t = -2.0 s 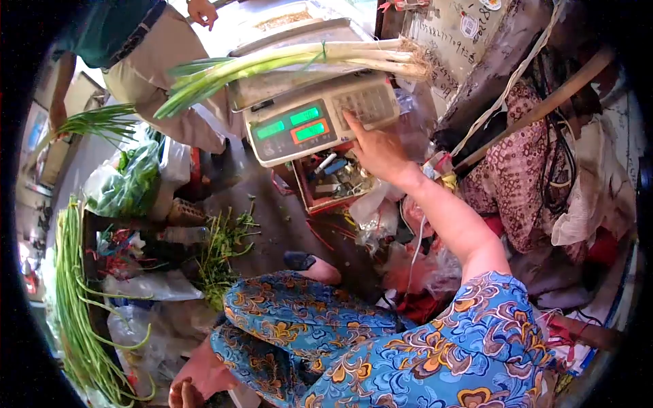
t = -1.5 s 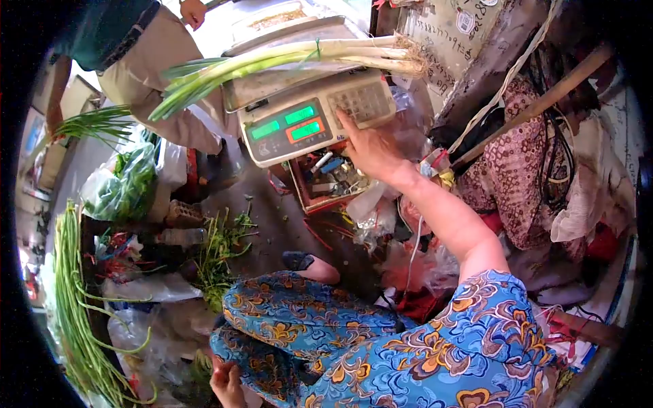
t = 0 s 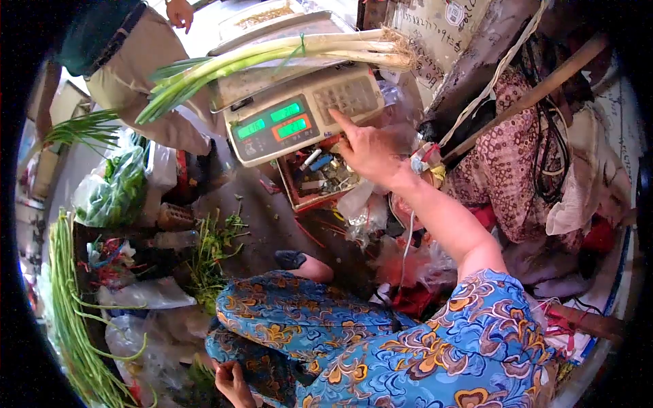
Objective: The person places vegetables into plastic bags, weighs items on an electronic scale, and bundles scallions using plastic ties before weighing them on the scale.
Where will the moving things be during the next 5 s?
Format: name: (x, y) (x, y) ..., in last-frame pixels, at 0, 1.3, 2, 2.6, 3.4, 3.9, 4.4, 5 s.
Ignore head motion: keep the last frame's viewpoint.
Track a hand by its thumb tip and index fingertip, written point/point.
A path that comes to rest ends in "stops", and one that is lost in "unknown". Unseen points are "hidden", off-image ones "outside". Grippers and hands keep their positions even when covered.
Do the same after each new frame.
tied bunch of thick white-stemmed scallions: (288, 48) (288, 48) (288, 48) (271, 50) (189, 224) (259, 368) (296, 360) (296, 360)
pink plastic bag with ginger: hidden hidden hidden (211, 367) outside hidden outside (188, 195)
left hand: (235, 364)/(235, 365) (234, 364)/(234, 361) (232, 362)/(229, 358) (230, 362)/(229, 362) outside unknown
right hand: (343, 142)/(336, 108) (348, 145)/(343, 109) (345, 126)/(339, 98) (270, 60)/(256, 35) (227, 259)/(205, 240) (281, 375)/(265, 368) (219, 393)/(154, 353) (203, 133)/(193, 143)

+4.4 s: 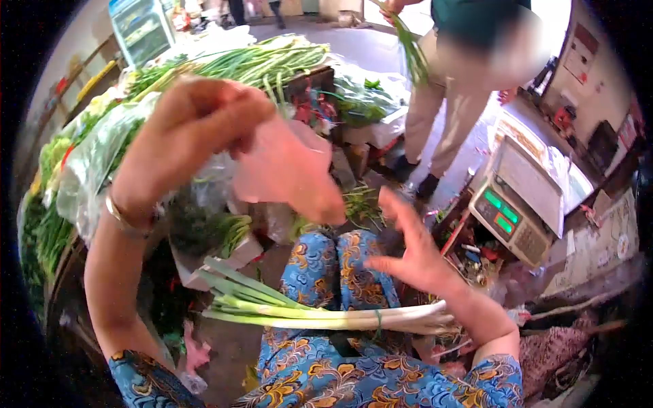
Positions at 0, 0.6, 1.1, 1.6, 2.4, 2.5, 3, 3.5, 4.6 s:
pink plastic bag with ginger: (289, 171) (487, 191) (518, 166) (530, 169) (530, 169) (530, 169) (530, 169) (530, 169) (525, 161)
left hand: (265, 108)/(262, 122) (363, 242)/(385, 207) (351, 324)/(360, 303) (348, 321)/(355, 300) (352, 320)/(358, 301) (352, 320)/(358, 301) (348, 320)/(355, 299) stops
right hand: (369, 264)/(387, 194) (517, 186)/(509, 181) (524, 173)/(528, 164) (535, 254)/(538, 234) (523, 264)/(524, 249) (523, 264)/(524, 249) (543, 240)/(556, 222) (517, 170)/(549, 141) (568, 118)/(559, 115)

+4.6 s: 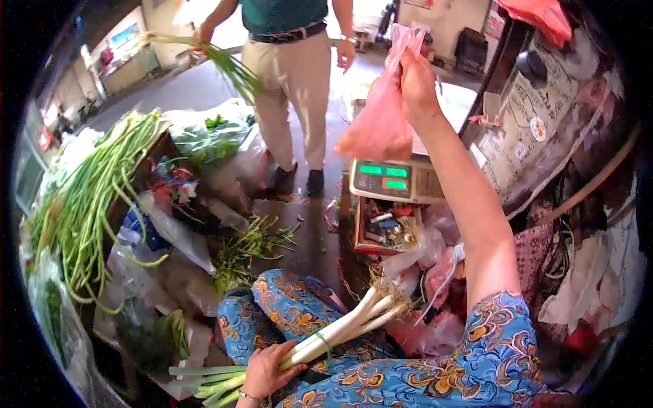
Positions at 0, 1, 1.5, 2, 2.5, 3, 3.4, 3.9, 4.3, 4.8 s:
pink plastic bag with ginger: (380, 117) (241, 338) (247, 342) (243, 353) (246, 350) (242, 356) (247, 353) (247, 347) (248, 347) (257, 335)
left hand: (304, 367)/(292, 343) (202, 344)/(198, 331) (205, 374)/(209, 367) (181, 327)/(177, 309) (237, 353)/(241, 341) (193, 338)/(222, 331) (208, 338)/(233, 327) (216, 345)/(224, 338) (215, 347)/(209, 336) (236, 359)/(226, 368)
right hand: (407, 46)/(395, 49) (224, 322)/(213, 318) (239, 300)/(245, 306) (211, 324)/(208, 318) (221, 351)/(202, 342) (227, 348)/(226, 345) (221, 343)/(209, 323) (262, 363)/(253, 351) (223, 325)/(208, 305) (237, 290)/(243, 292)

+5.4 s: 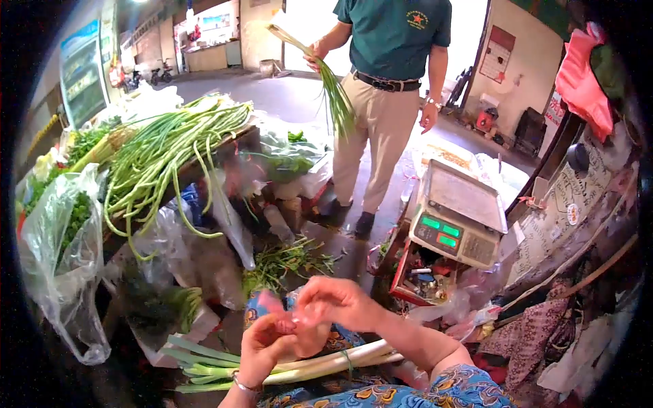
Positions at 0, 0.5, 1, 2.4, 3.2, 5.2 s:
pink plastic bag with ginger: (302, 330) (302, 349) (300, 340) (300, 338) (301, 330) (305, 329)
left hand: (294, 336)/(289, 321) (293, 346)/(301, 340) (297, 347)/(300, 340) (259, 354)/(257, 335) (254, 339)/(252, 323) (231, 318)/(227, 314)
right hand: (312, 311)/(301, 303) (299, 340)/(285, 328) (313, 331)/(309, 321) (459, 229)/(471, 213) (473, 258)/(477, 243) (434, 275)/(432, 269)

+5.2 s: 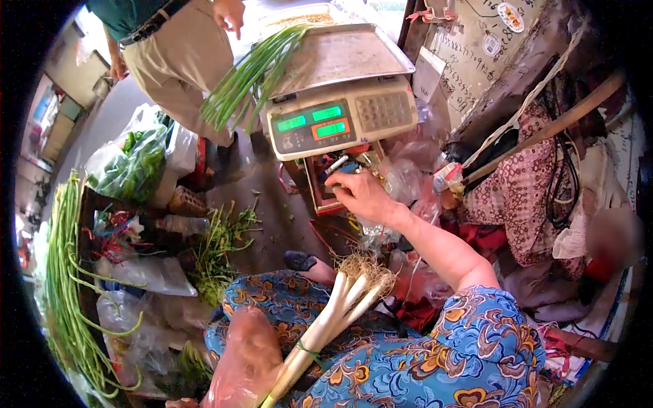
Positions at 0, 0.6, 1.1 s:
bunch of thin green scallions: (291, 37) (291, 37) (263, 61)
right hand: (338, 189)/(331, 182) (340, 61)/(328, 34) (285, 54)/(264, 51)

